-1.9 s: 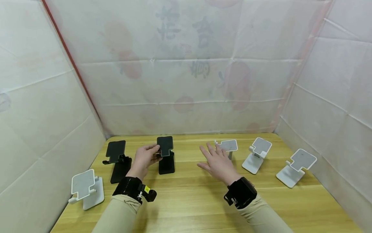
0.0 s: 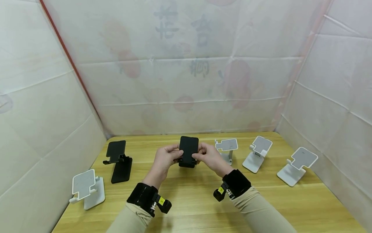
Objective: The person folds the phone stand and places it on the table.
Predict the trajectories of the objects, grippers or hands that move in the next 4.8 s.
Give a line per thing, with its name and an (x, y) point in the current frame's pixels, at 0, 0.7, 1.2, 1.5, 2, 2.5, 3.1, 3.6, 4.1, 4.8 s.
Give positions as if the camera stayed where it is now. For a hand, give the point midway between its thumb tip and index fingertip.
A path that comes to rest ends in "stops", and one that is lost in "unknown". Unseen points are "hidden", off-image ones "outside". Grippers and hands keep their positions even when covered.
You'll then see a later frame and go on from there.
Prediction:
black folding phone stand: (188, 152) (189, 153) (187, 156) (187, 156) (188, 158) (190, 159) (192, 161) (192, 163) stops
left hand: (180, 149) (172, 153) (180, 163) (179, 165) (179, 166) (180, 167) (183, 168) (185, 171) (185, 170) (182, 170)

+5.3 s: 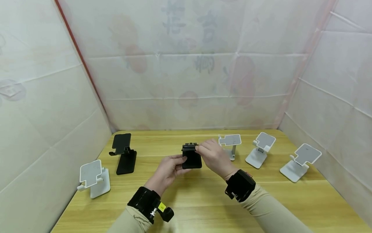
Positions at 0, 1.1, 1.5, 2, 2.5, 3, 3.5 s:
black folding phone stand: (191, 156) (193, 154) (194, 155) (197, 159) (203, 164) (221, 173) (232, 183)
left hand: (184, 158) (184, 152) (186, 156) (188, 160) (188, 163) (171, 164) (145, 157)
right hand: (194, 152) (200, 150) (199, 158) (200, 162) (207, 166) (226, 175) (237, 185)

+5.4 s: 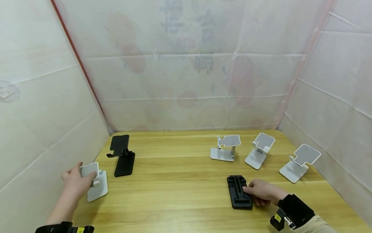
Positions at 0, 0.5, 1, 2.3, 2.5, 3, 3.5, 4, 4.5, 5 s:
white folding phone stand: (94, 181) (92, 182) (97, 180) (136, 163) (148, 162) (170, 161) (183, 162) (189, 163) (191, 163) (193, 164)
left hand: (80, 169) (84, 173) (91, 171) (127, 152) (140, 151) (164, 150) (178, 152) (185, 153) stops
right hand: (246, 197) (246, 198) (246, 197) (240, 177) (236, 174) (222, 166) (205, 163) (194, 164) (196, 167) (199, 167)

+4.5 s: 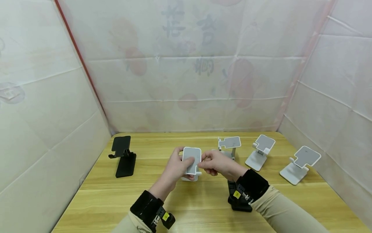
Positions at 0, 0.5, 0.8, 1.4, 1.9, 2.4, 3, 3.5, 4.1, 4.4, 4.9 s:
left hand: (188, 154) (187, 153) (180, 153) (188, 166) (188, 170) (189, 170) (189, 171) (190, 170) (191, 171) stops
right hand: (197, 167) (199, 168) (201, 164) (201, 162) (201, 163) (202, 163) (203, 164) (203, 163) (204, 161) stops

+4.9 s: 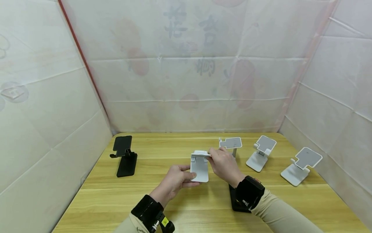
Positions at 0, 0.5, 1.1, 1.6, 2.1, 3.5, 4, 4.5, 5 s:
left hand: (194, 172) (192, 171) (189, 171) (189, 171) (189, 171) (189, 169) (188, 167) (188, 165) (188, 160)
right hand: (206, 159) (204, 159) (203, 157) (201, 157) (200, 158) (201, 166) stops

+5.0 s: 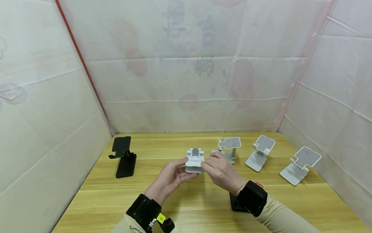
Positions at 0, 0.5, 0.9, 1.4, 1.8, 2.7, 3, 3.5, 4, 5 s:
white folding phone stand: (195, 161) (195, 160) (196, 160) (197, 160) (198, 163) (201, 167) (205, 170) (210, 184) (210, 186) (210, 187)
left hand: (187, 161) (188, 162) (189, 162) (189, 163) (191, 165) (195, 170) (192, 172) (183, 173) (180, 171) (146, 155)
right hand: (202, 166) (200, 169) (202, 161) (201, 163) (203, 168) (205, 172) (209, 175) (214, 187) (214, 191) (215, 192)

